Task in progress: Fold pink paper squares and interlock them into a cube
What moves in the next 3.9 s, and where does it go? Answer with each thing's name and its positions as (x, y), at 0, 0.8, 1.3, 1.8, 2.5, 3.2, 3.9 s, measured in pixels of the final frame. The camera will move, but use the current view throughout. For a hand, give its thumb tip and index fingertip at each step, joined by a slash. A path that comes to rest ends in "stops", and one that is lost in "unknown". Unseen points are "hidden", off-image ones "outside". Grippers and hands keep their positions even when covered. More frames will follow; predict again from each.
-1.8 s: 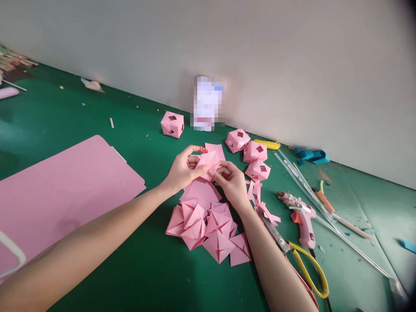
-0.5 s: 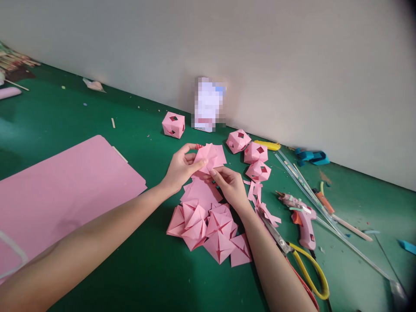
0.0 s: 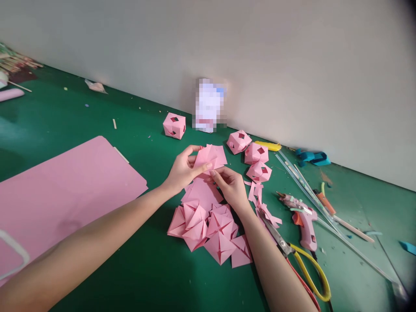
folded pink paper piece: (207, 159) (214, 162) (217, 162) (217, 163) (218, 162) (217, 163) (220, 166)
right hand: (211, 171)/(209, 177) (223, 165)/(222, 172) (219, 166)/(219, 172) (219, 166)/(217, 172) (219, 167)/(217, 172) (217, 168)/(216, 170) (221, 167)/(218, 166)

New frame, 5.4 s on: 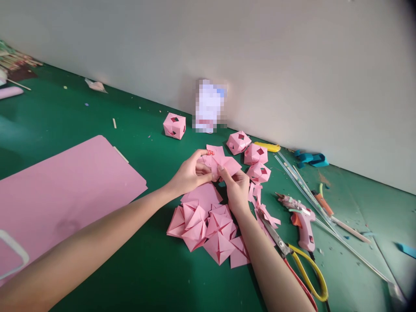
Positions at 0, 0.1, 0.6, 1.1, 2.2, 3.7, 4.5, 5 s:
left hand: (218, 176)/(213, 157) (218, 175)/(214, 157) (217, 173)/(211, 154) (217, 169)/(212, 154) (210, 163)/(201, 151) (214, 168)/(209, 156) (212, 162)/(206, 152) (212, 162)/(206, 150)

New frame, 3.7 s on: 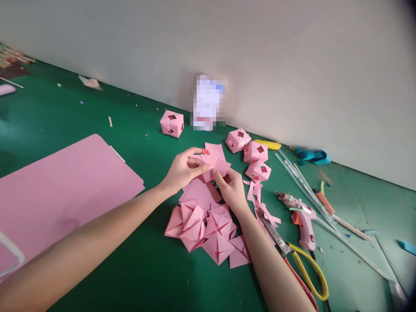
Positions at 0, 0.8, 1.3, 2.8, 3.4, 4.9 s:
left hand: (213, 167)/(208, 155) (210, 161)/(204, 151) (210, 161)/(205, 148) stops
right hand: (213, 168)/(212, 178) (218, 168)/(215, 173) (219, 166)/(216, 173) (226, 161)/(220, 176) (216, 166)/(212, 169) (220, 166)/(213, 170)

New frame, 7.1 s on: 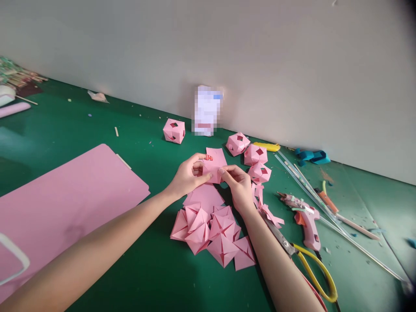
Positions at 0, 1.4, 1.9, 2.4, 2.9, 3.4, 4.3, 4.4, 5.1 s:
left hand: (213, 176)/(210, 161) (212, 176)/(207, 154) (211, 170)/(204, 153) (211, 166)/(204, 155) (213, 167)/(205, 155) (213, 168)/(206, 157) (212, 165)/(205, 156) stops
right hand: (221, 171)/(221, 172) (223, 167)/(222, 172) (222, 168)/(222, 174) (219, 170)/(217, 175) (222, 169)/(220, 175) (223, 169)/(221, 176) (212, 174)/(213, 182) stops

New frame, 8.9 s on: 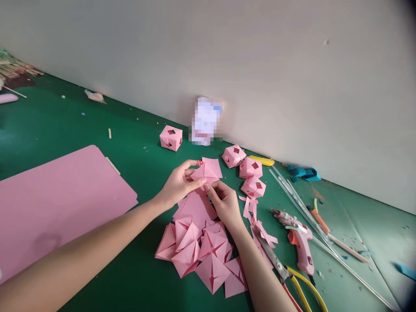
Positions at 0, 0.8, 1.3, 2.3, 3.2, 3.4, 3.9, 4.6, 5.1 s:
folded pink paper piece: (205, 176) (208, 180) (207, 185) (210, 304) outside outside outside outside outside
left hand: (208, 179)/(203, 167) (208, 183)/(204, 168) (210, 184)/(204, 168) (185, 287)/(192, 283) outside/(189, 304) outside/(182, 301) outside/(188, 289) outside/(189, 296) outside/(190, 296)
right hand: (205, 185)/(206, 195) (209, 184)/(213, 192) (215, 181)/(215, 188) (215, 297)/(219, 278) outside/(210, 293) outside/(209, 291) outside (247, 287)/(243, 254) (236, 291)/(238, 272)

